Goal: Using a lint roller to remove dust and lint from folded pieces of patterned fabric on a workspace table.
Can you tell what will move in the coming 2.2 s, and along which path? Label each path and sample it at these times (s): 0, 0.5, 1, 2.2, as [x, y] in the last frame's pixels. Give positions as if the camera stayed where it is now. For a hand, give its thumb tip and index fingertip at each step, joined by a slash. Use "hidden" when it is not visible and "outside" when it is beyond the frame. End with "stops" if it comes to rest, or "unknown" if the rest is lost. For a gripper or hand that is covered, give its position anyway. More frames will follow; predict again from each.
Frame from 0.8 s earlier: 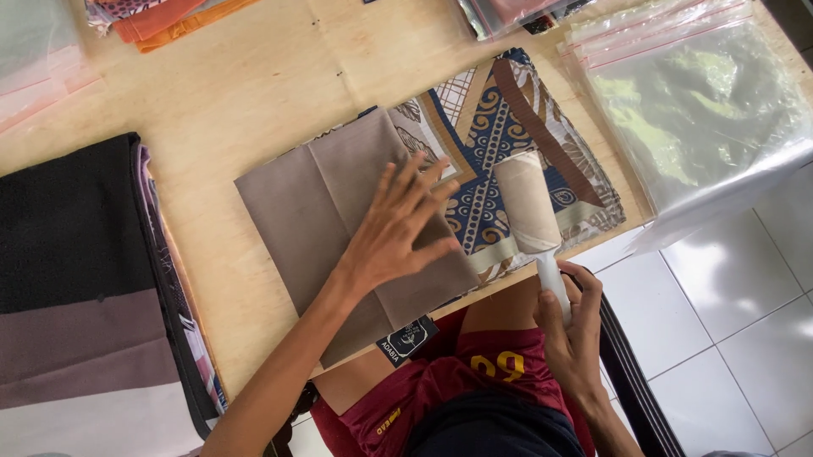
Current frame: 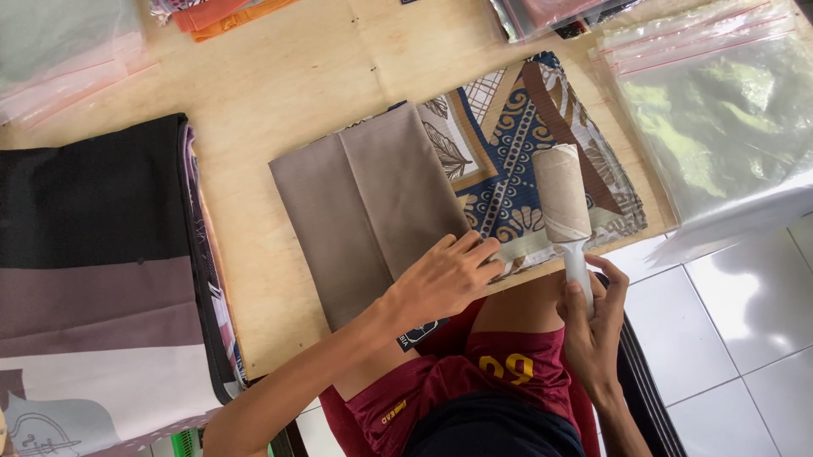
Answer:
lint roller with white handle: [565, 213] [530, 229] [617, 212] [618, 200]
left hand: [478, 273]/[496, 266] [487, 273]/[479, 226] [482, 273]/[469, 207] [484, 276]/[464, 202]
right hand: [573, 283]/[583, 259] [544, 305]/[556, 282] [608, 283]/[628, 256] [618, 266]/[632, 238]

